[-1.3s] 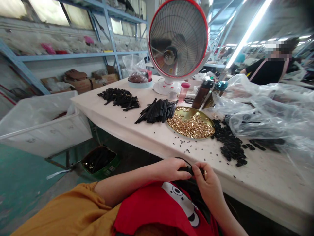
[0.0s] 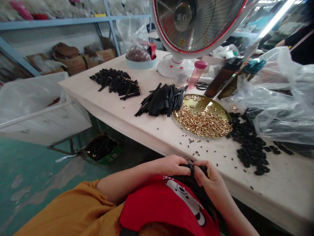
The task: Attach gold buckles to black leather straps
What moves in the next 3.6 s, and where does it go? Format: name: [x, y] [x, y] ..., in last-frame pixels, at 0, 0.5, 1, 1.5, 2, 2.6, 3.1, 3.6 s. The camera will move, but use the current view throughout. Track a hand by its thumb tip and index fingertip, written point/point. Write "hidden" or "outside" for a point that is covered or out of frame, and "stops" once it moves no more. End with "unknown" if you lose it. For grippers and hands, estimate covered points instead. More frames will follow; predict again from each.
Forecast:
black leather strap with gold buckle: [193, 168] [192, 158] [193, 158] [196, 159] [197, 161] [198, 157] [198, 157] [191, 160]
left hand: [191, 174]/[188, 176] [190, 163]/[188, 165] [190, 163]/[186, 166] [192, 160]/[186, 160] [195, 158]/[192, 167] [200, 158]/[196, 164] [190, 156]/[194, 161] [195, 157]/[197, 165]
right hand: [193, 167]/[195, 166] [193, 154]/[193, 158] [192, 157]/[193, 159] [193, 157]/[195, 157] [198, 160]/[198, 162] [200, 156]/[199, 158] [201, 154]/[199, 157] [198, 154]/[198, 159]

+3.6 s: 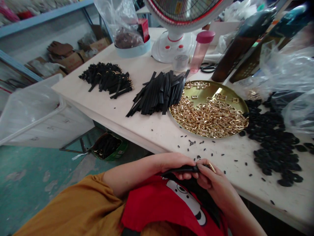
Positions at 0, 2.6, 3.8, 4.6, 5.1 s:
black leather strap with gold buckle: [189, 170] [251, 164] [230, 152] [209, 153] [212, 156]
small black keeper loop: [195, 169] hidden [204, 135] [183, 137] [184, 139]
left hand: [194, 166]/[196, 177] [255, 144]/[245, 143] [209, 131]/[206, 131] [183, 137]/[181, 137] [185, 138]/[182, 140]
right hand: [198, 163]/[198, 169] [229, 158]/[227, 159] [244, 163]/[241, 160] unknown

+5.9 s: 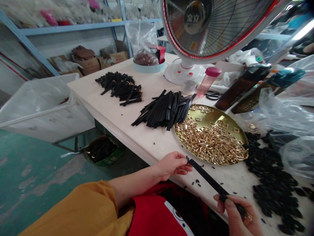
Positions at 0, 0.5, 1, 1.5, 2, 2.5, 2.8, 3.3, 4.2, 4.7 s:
black leather strap with gold buckle: [216, 187] [214, 187] [212, 182] [208, 177] [216, 179] [227, 185] [229, 173] [221, 170] [194, 164] [196, 167]
small black keeper loop: [187, 159] [189, 161] [188, 157] [187, 152] [187, 154] [204, 172] [211, 175] hidden hidden hidden
small black keeper loop: hidden hidden hidden hidden hidden hidden hidden hidden [236, 183] [229, 178]
left hand: [189, 161]/[186, 160] [190, 163]/[187, 160] [189, 158]/[185, 156] [188, 154]/[186, 152] [188, 160]/[185, 156] [209, 178]/[202, 174] [215, 179]/[209, 177] [197, 168]/[195, 164] [219, 174]/[214, 170] [223, 176]/[220, 174]
right hand: [227, 201]/[227, 199] [221, 196]/[221, 189] [219, 190]/[218, 184] [224, 187]/[218, 182] [224, 189]/[222, 186] [232, 203]/[228, 181] [228, 193]/[228, 176] [213, 188]/[222, 172] [237, 185]/[235, 177] [232, 183]/[234, 182]

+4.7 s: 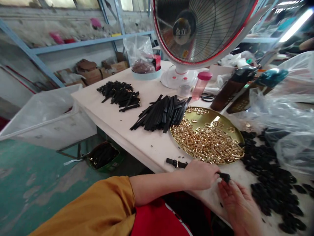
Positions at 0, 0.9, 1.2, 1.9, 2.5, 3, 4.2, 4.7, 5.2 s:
black leather strap with gold buckle: [194, 168] [191, 169] [191, 172] [191, 171] [202, 177] [180, 174] [202, 188] [196, 188] [192, 179]
small black keeper loop: [226, 178] [222, 180] [218, 186] [212, 182] [205, 180] hidden hidden hidden hidden
left hand: [220, 176]/[217, 174] [219, 180]/[211, 180] [217, 185]/[208, 183] [209, 181]/[218, 174] [205, 176]/[209, 173] [191, 188]/[187, 196] [176, 181]/[185, 183] [191, 182]/[195, 164] [183, 168]/[184, 156]
right hand: [229, 182]/[232, 182] [225, 182]/[221, 178] [220, 184]/[217, 184] [214, 186]/[211, 181] [208, 183]/[205, 179] [202, 183]/[197, 174] [219, 181]/[209, 176] [189, 190]/[186, 179] unknown

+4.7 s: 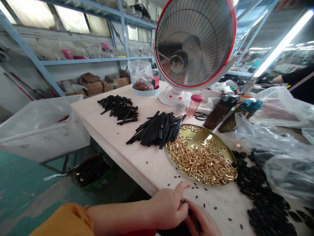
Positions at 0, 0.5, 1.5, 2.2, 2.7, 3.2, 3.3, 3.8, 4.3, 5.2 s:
black leather strap with gold buckle: [192, 214] [188, 203] [198, 227] [196, 216] [189, 222] [185, 223] [185, 222] [184, 226] [179, 222] [180, 209]
left hand: [187, 206]/[191, 185] [179, 189]/[180, 176] [192, 232]/outside [184, 215]/[181, 218] [181, 221]/[184, 224] [181, 225]/[183, 219] [180, 224]/[184, 218] [177, 225]/[185, 216] [179, 227]/[188, 218] [179, 225]/[179, 222]

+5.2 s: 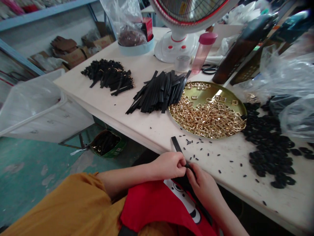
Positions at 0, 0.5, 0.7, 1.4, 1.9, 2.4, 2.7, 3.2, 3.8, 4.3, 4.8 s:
black leather strap with gold buckle: [184, 160] [181, 156] [186, 164] [184, 176] [186, 174] [186, 175] [188, 176] [189, 175] [190, 176] [189, 177] [191, 175]
left hand: [183, 171]/[183, 168] [185, 165]/[185, 165] [187, 162]/[189, 161] [181, 177]/[180, 177] [182, 175]/[181, 176] [182, 175]/[179, 179] [183, 177]/[180, 183] [186, 182]/[181, 183] [187, 180]/[183, 185] [186, 179]/[180, 186] [188, 176]/[179, 180]
right hand: [187, 170]/[185, 170] [187, 166]/[182, 166] [189, 168]/[183, 168] [188, 176]/[185, 183] [189, 173]/[190, 175] [190, 175]/[190, 178] [193, 173]/[192, 180] [192, 170]/[189, 170] [194, 171]/[190, 169] [193, 173]/[186, 169] [195, 171]/[189, 165]

